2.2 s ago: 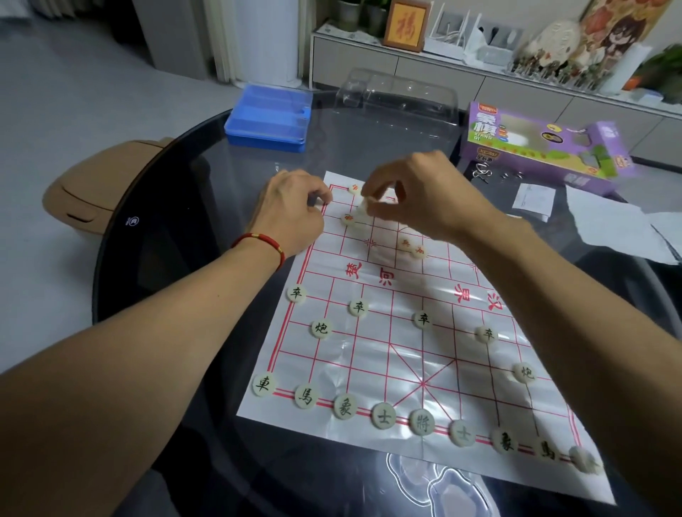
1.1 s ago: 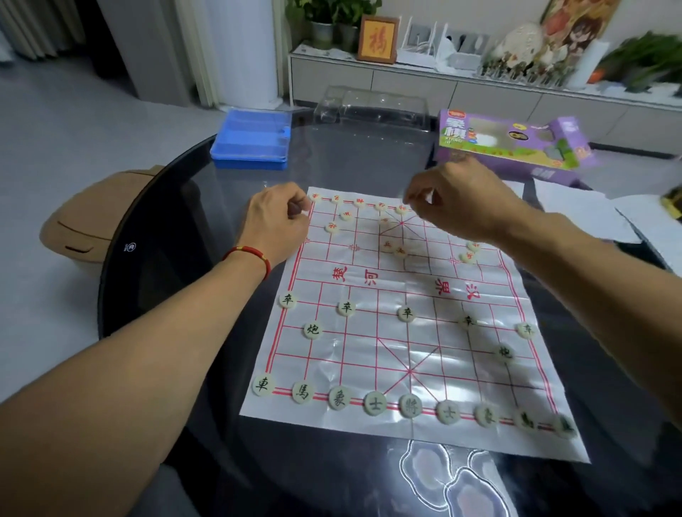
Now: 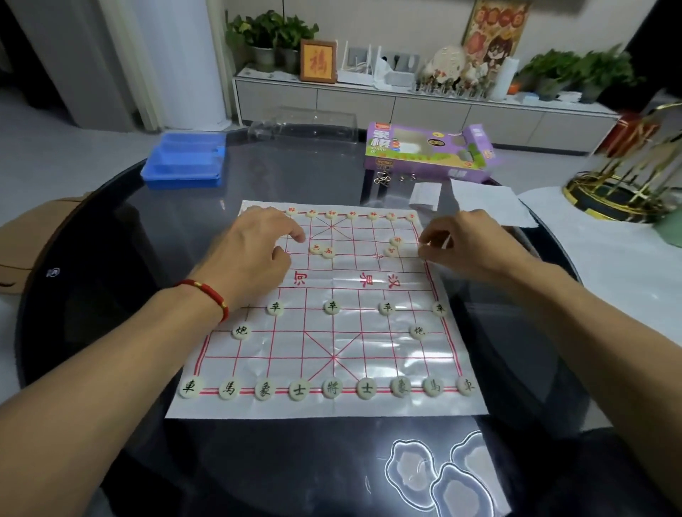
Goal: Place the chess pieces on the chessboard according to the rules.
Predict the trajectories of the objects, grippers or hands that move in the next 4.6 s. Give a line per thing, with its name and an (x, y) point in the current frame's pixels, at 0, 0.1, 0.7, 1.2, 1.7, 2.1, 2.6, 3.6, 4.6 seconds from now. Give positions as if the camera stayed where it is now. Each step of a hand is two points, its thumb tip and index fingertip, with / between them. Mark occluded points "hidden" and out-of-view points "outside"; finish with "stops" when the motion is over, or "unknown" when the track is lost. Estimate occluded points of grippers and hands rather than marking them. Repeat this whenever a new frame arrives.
round red soldier chess piece: (391, 252) (391, 252) (391, 251) (373, 255) (376, 255) (379, 255) (377, 252) (378, 254) hidden
left hand: (282, 246)/(303, 233) (299, 247)/(319, 233) (377, 246)/(398, 230) (378, 248)/(385, 234) (383, 256)/(374, 246) (385, 251)/(380, 240) (377, 251)/(380, 236) (360, 248)/(379, 231) (307, 243)/(322, 233)
right hand: (421, 250)/(422, 239) (422, 257)/(426, 248) (419, 258)/(414, 247) (422, 259)/(418, 242) (425, 255)/(420, 243) (424, 253)/(421, 246) (423, 253)/(422, 247) (449, 236)/(434, 244) (332, 243)/(333, 237)

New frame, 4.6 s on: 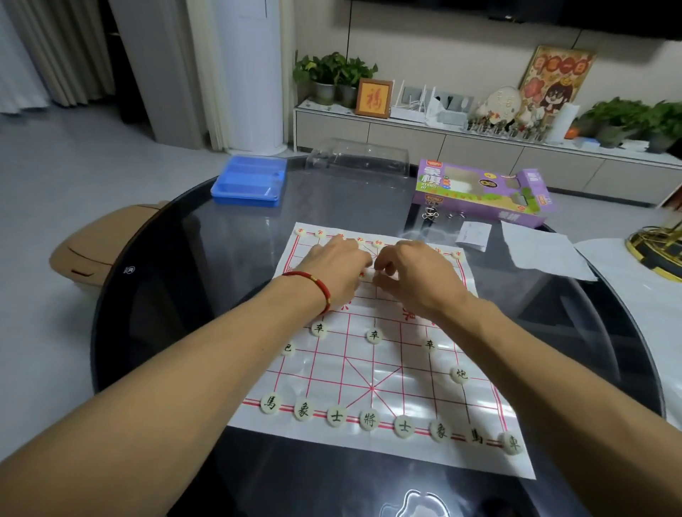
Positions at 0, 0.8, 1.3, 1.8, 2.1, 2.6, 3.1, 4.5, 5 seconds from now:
round red soldier chess piece: (364, 273) hidden hidden (333, 277) stops
round red soldier chess piece: hidden hidden hidden hidden hidden hidden hidden (304, 242) (288, 267)
left hand: (352, 270)/(367, 261) (332, 268)/(332, 259) (344, 274)/(327, 264) (331, 274)/(341, 261) (336, 273)/(336, 258) (333, 274)/(336, 258) (332, 272)/(336, 258) (305, 241)/(305, 229) (290, 268)/(289, 249)
right hand: (377, 272)/(378, 267) (376, 275)/(371, 257) (371, 281)/(368, 260) (376, 277)/(372, 267) (378, 281)/(371, 262) (381, 278)/(370, 266) (377, 278)/(370, 260) (374, 248)/(375, 249) (377, 253)/(376, 259)

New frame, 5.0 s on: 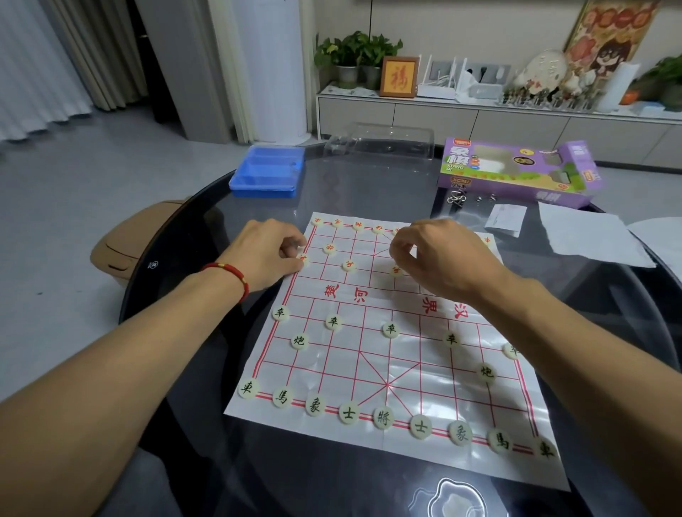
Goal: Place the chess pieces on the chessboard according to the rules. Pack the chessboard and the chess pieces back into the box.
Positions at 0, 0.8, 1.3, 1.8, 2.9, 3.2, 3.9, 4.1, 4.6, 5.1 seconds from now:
clear plastic packaging tray: (382, 142) (382, 142) (382, 142) (382, 142) (382, 142) (378, 152) (431, 144) (408, 171) (342, 187) (347, 189)
small white paper slip: (506, 219) (506, 219) (506, 219) (506, 219) (506, 219) (506, 219) (506, 219) (506, 219) (501, 216) (524, 184)
left hand: (305, 260)/(304, 240) (302, 259)/(306, 238) (290, 266)/(298, 243) (292, 250)/(303, 234) (384, 176)/(401, 142) (379, 166)/(387, 154) (371, 168)/(411, 139) (357, 170)/(320, 157) (322, 195)/(299, 182) (325, 197)/(301, 183)
right hand: (394, 243)/(393, 249) (412, 231)/(414, 237) (526, 283)/(513, 285) (525, 282)/(512, 278) (496, 201)/(491, 197) (495, 203)/(494, 198) (481, 154)/(482, 153) (458, 186)/(454, 184) (505, 203)/(526, 209) (515, 189)/(524, 202)

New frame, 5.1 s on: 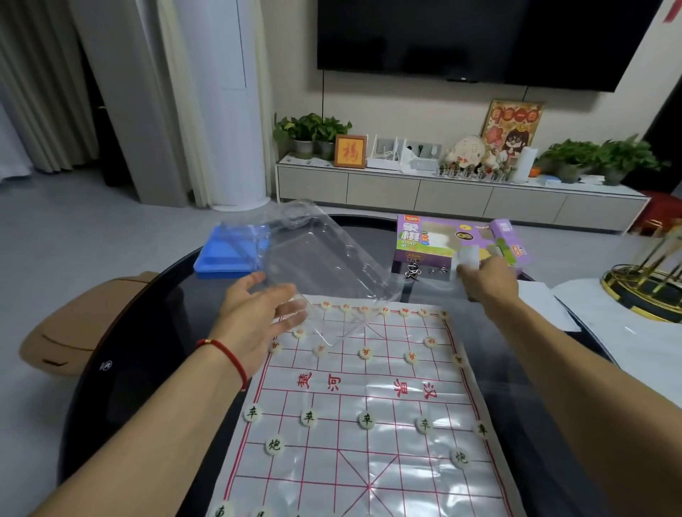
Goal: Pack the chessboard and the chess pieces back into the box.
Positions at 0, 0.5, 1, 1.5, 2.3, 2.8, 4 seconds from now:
clear plastic packaging tray: (314, 272) (341, 290) (296, 315) (313, 315) (323, 318) (334, 320) (413, 416)
small white paper slip: (468, 259) (334, 298) (277, 307) (293, 313) (302, 320) (315, 317) (399, 404)
metal ring puzzle: (411, 272) (412, 272) (412, 273) (382, 269) (305, 258) (319, 259) (447, 337)
small metal ring puzzle: (438, 270) (438, 270) (438, 270) (438, 270) (438, 270) (436, 271) (457, 341)
left hand: (296, 287)/(271, 270) (305, 300)/(304, 300) (244, 277)/(255, 276) (263, 280)/(266, 283) (265, 288)/(272, 291) (280, 287)/(289, 288) (373, 359)/(380, 357)
right hand: (462, 266)/(470, 276) (381, 242)/(388, 251) (412, 276)/(405, 265) (423, 252)/(419, 263) (365, 220)/(358, 220) (442, 278)/(433, 261) (496, 336)/(480, 351)

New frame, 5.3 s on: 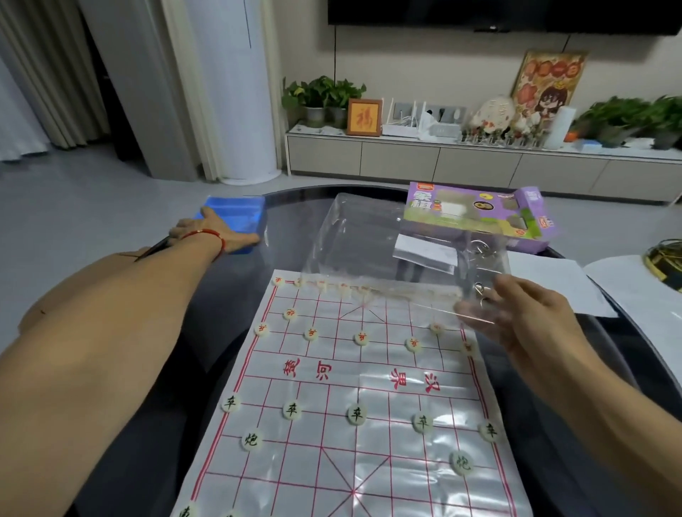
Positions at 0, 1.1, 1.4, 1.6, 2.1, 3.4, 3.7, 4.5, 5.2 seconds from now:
clear plastic packaging tray: (405, 256) (452, 285) (465, 275) (470, 275) (453, 244) (649, 418) (643, 416) (632, 412) (632, 412)
metal ring puzzle: (481, 250) (488, 280) (499, 289) (506, 295) (443, 283) (614, 466) (591, 456) (585, 457) (585, 457)
small metal ring puzzle: (482, 292) hidden hidden hidden (557, 262) outside outside hidden hidden
blue plastic compartment case: (232, 220) (408, 236) (431, 228) (434, 222) (426, 215) (650, 389) (637, 384) stops
purple cardboard chess box: (477, 215) (477, 215) (477, 215) (477, 215) (477, 215) (477, 215) (477, 215) (471, 213) (460, 185)
left hand: (257, 236)/(201, 209) (465, 230)/(377, 242) (463, 203)/(374, 232) (439, 195)/(364, 228) (384, 222)/(352, 225) (580, 384)/(576, 379) (556, 363)/(521, 339) (552, 240)/(517, 213) (474, 167)/(455, 176)
right hand: (498, 277)/(482, 278) (415, 299)/(431, 267) (415, 283)/(439, 248) (419, 278)/(447, 236) (441, 273)/(461, 228) outside outside (619, 343)/(628, 316) (597, 314)/(608, 282)

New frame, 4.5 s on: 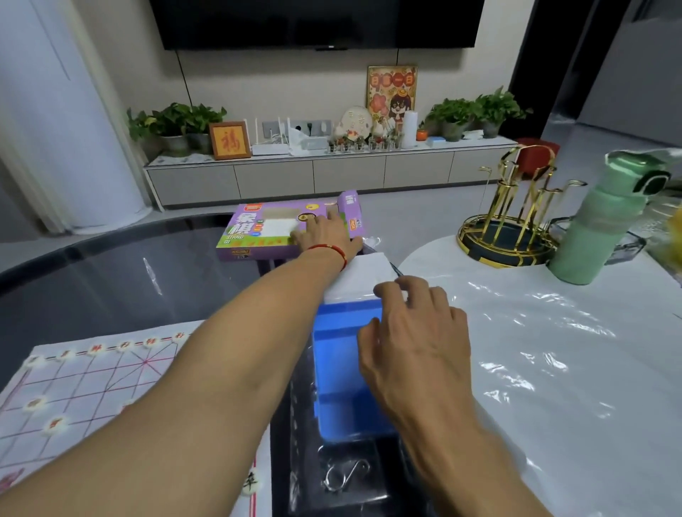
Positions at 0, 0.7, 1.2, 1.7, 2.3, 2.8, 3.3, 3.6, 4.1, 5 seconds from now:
clear plastic packaging tray: (362, 410) (362, 410) (362, 410) (362, 410) (362, 410) (362, 410) (362, 410) (362, 410) (371, 439) (159, 448)
metal ring puzzle: (346, 474) (346, 474) (346, 474) (346, 474) (346, 474) (346, 474) (346, 474) (346, 474) (391, 515) outside
blue plastic compartment case: (357, 370) (357, 370) (357, 370) (357, 370) (357, 370) (357, 370) (357, 370) (357, 370) (361, 417) (121, 417)
purple cardboard chess box: (290, 227) (250, 205) (131, 228) (60, 288) outside outside outside (16, 344) (33, 358) outside
left hand: (360, 240)/(330, 220) (240, 187)/(235, 198) (21, 223)/(50, 233) outside outside outside outside outside outside outside
right hand: (378, 336)/(385, 308) (335, 319)/(340, 284) (212, 267)/(286, 208) (231, 247)/(208, 252) (181, 260)/(200, 258) (171, 286)/(183, 281) (322, 356)/(348, 318) (418, 438)/(489, 424) (486, 457)/(490, 464) (306, 372)/(301, 388)

